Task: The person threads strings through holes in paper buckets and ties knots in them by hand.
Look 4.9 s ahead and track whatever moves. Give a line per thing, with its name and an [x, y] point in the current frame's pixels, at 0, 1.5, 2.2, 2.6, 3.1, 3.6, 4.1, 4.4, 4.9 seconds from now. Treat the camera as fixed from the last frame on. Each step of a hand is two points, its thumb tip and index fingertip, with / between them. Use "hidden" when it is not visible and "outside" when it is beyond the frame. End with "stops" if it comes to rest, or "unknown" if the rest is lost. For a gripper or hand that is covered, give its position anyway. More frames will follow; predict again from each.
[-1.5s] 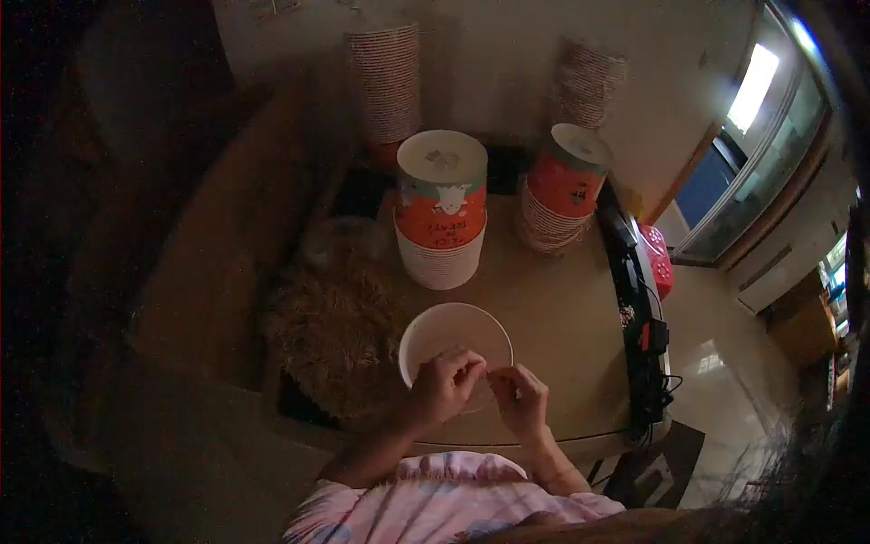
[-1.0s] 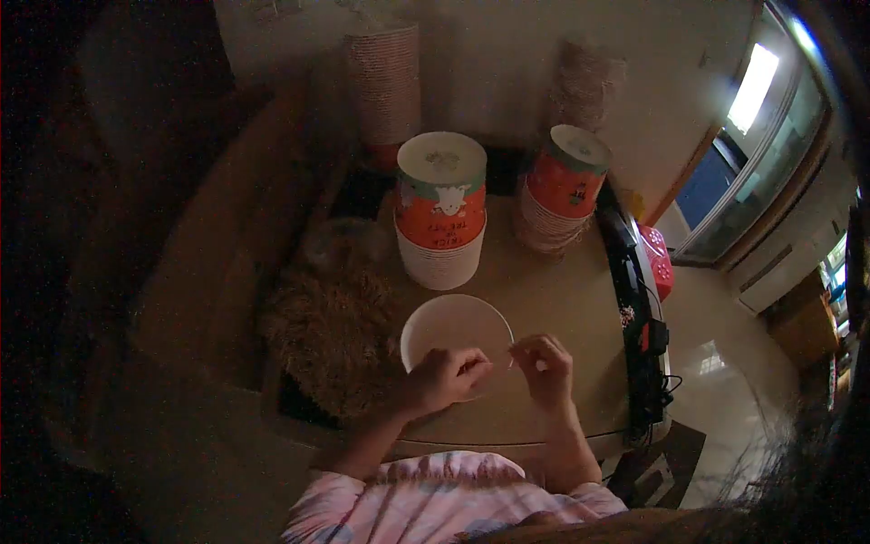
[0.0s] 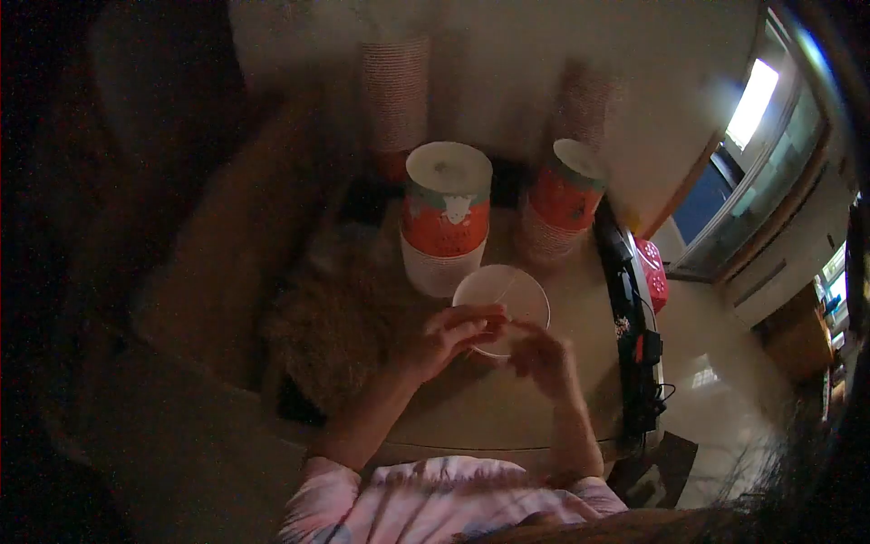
orange and green paper bucket: [500, 310] [492, 319] [481, 322] [468, 322] [467, 321] stops
piece of twine: [500, 302] [488, 326] [505, 368] [495, 366] [504, 354] [504, 348] [502, 350] [499, 338] [498, 335]
left hand: [480, 324]/[498, 311] [497, 368]/[503, 354] [505, 367]/[509, 354] [490, 359]/[493, 350] [492, 350]/[493, 348] [500, 353]/[496, 348] [498, 354]/[493, 352] [490, 342]/[486, 328] [492, 354]/[493, 340]
right hand: [523, 332]/[513, 324] [511, 379]/[510, 373] [507, 375]/[508, 368] [501, 376]/[501, 365] [514, 360]/[517, 351] [528, 339]/[532, 331] [516, 350]/[512, 343] [517, 345]/[514, 338] [508, 330]/[508, 329]

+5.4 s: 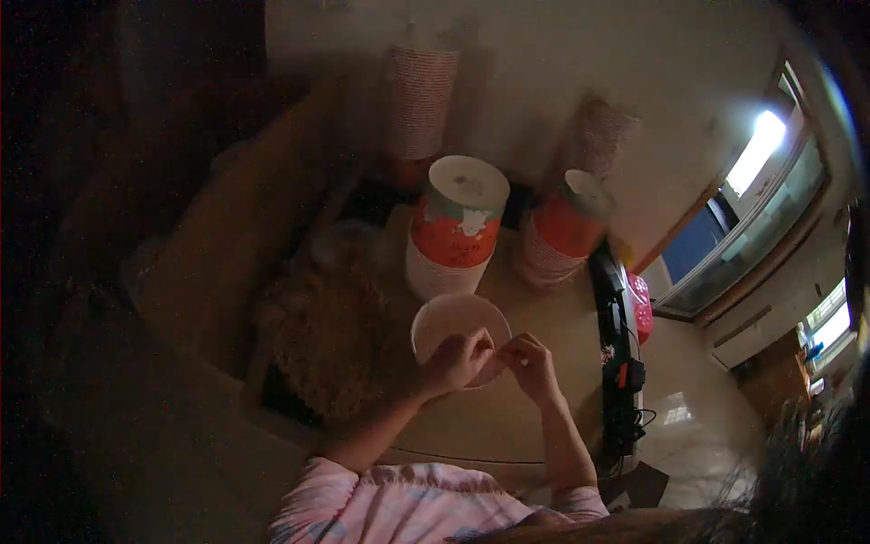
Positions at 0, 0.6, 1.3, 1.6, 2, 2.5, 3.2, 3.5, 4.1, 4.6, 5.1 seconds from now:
piece of twine: [496, 351] [495, 357] [491, 356] [491, 360] [489, 363] [491, 367] [492, 366] [489, 363] [481, 363] stops
left hand: [490, 354]/[488, 349] [485, 373]/[481, 367] [488, 352]/[487, 364] [487, 363]/[488, 365] [485, 366]/[483, 365] [487, 364]/[483, 368] [488, 367]/[486, 361] [482, 365]/[481, 361] [473, 362]/[474, 358] [485, 373]/[481, 365] [477, 369]/[475, 362]
right hand: [504, 353]/[503, 353] [503, 359]/[501, 356] [493, 370]/[494, 365] [494, 373]/[494, 364] [493, 372]/[496, 366] [495, 374]/[497, 372] [495, 370]/[499, 371] [490, 370]/[496, 369] [483, 369]/[486, 367] [490, 374]/[494, 373] [489, 373]/[493, 372]

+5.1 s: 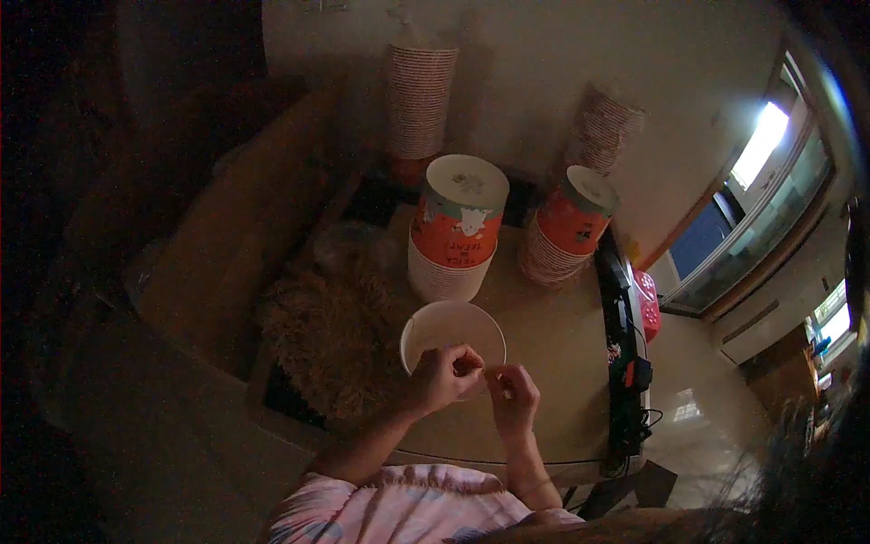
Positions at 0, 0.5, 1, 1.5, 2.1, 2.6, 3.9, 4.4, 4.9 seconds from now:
orange and green paper bucket: [453, 348] [450, 352] [453, 355] [452, 356] [463, 376] [474, 378] [575, 206] stops
piece of twine: [485, 369] [487, 365] [488, 365] [495, 361] [501, 355] [488, 322] hidden hidden hidden
left hand: [479, 370]/[476, 364] [478, 365]/[483, 354] [477, 362]/[481, 362] [487, 359]/[485, 354] [480, 347]/[484, 353] [477, 326]/[476, 318] [417, 334]/[419, 329] [395, 255]/[391, 255] [390, 245]/[394, 251]
right hand: [491, 374]/[495, 374] [493, 372]/[494, 371] [496, 373]/[496, 371] [495, 371]/[498, 369] [522, 374]/[525, 371] [508, 334]/[502, 325] [606, 233]/[609, 197] [511, 264]/[517, 244] [497, 250]/[493, 245]

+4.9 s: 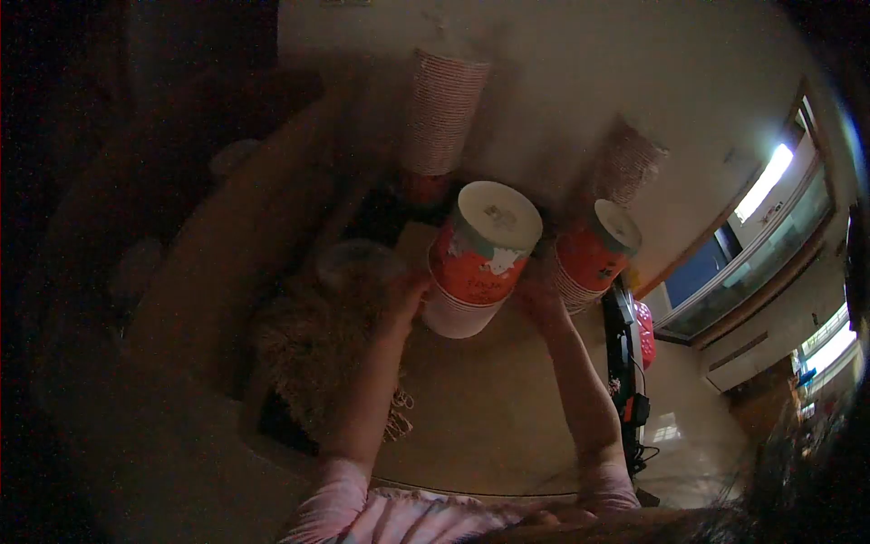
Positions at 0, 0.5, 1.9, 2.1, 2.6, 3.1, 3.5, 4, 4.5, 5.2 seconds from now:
orange and green paper bucket: [485, 243] [521, 275] [490, 368] stops
piece of twine: hidden hidden hidden hidden hidden hidden hidden [493, 451] [596, 470] [596, 470]
left hand: [429, 273]/[429, 278] [444, 259]/[441, 241] [405, 372]/[395, 375] [396, 382]/[393, 382] [410, 441]/[408, 436] [341, 525]/[334, 530] [328, 532]/[325, 538] [327, 539]/outside [317, 541]/outside [315, 533]/[311, 536]
right hand: [524, 282]/[520, 276] [569, 267]/[562, 262] [483, 461]/[482, 454] [448, 454]/[449, 444] [416, 471]/[417, 450] [425, 432]/[419, 416] [403, 420]/[397, 405] [541, 483]/[540, 484] [449, 458]/[448, 448] [455, 451]/[454, 437]

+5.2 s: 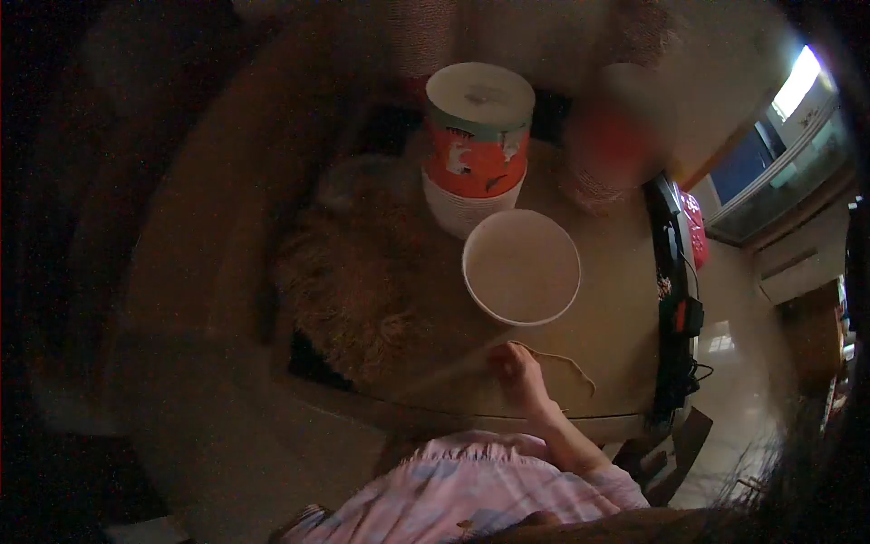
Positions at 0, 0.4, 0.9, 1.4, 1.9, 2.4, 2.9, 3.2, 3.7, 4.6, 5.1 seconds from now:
orange and green paper bucket: [521, 268] [521, 268] [521, 268] [519, 267] [494, 266] [502, 269] [504, 273] [494, 284] [506, 285] [513, 286] [511, 293]
piece of twine: hidden [546, 339] [587, 326] [571, 327] [534, 325] [543, 329] [544, 335] [542, 336] [547, 324] [551, 320] [539, 329]
left hand: [374, 465]/[371, 468] [372, 457]/[370, 460] [371, 452]/[367, 453] [569, 340]/[585, 321] [526, 326]/[531, 312] [535, 332]/[543, 321] [542, 338]/[548, 326] [542, 331]/[542, 325] [539, 320]/[534, 315] [540, 311]/[548, 311] [545, 322]/[540, 335]
right hand: [496, 368]/[494, 354] [548, 348]/[547, 342] [588, 330]/[589, 322] [571, 330]/[571, 324] [540, 331]/[541, 321] [549, 336]/[548, 328] [549, 336]/[547, 330] [549, 334]/[546, 328] [558, 329]/[564, 313] [560, 326]/[560, 325] [542, 340]/[543, 336]

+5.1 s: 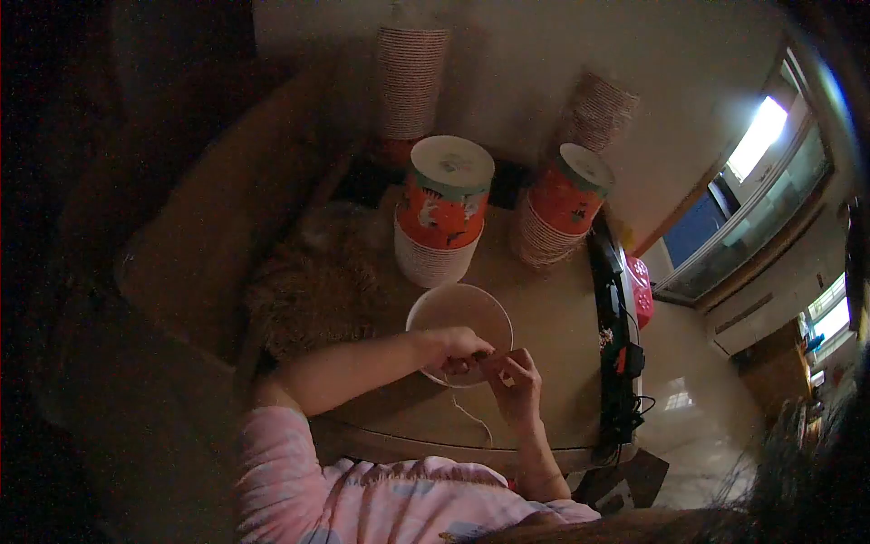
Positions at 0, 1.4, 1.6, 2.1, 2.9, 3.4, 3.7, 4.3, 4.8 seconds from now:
orange and green paper bucket: [459, 333] [447, 344] [445, 340] [447, 343] stops
left hand: [491, 354]/[486, 366] [482, 383]/[486, 372] [479, 377]/[482, 368] [478, 370]/[478, 364] [466, 367]/[464, 364] [463, 362]/[460, 361] [461, 360]/[459, 359] [468, 369]/[473, 358] [466, 369]/[466, 361]
right hand: [488, 368]/[489, 364] [499, 371]/[510, 356] [496, 377]/[505, 359] [490, 374]/[506, 358] [484, 373]/[497, 356] [478, 368]/[482, 364] [477, 367]/[478, 362] [479, 372]/[484, 366] [484, 372]/[486, 367]

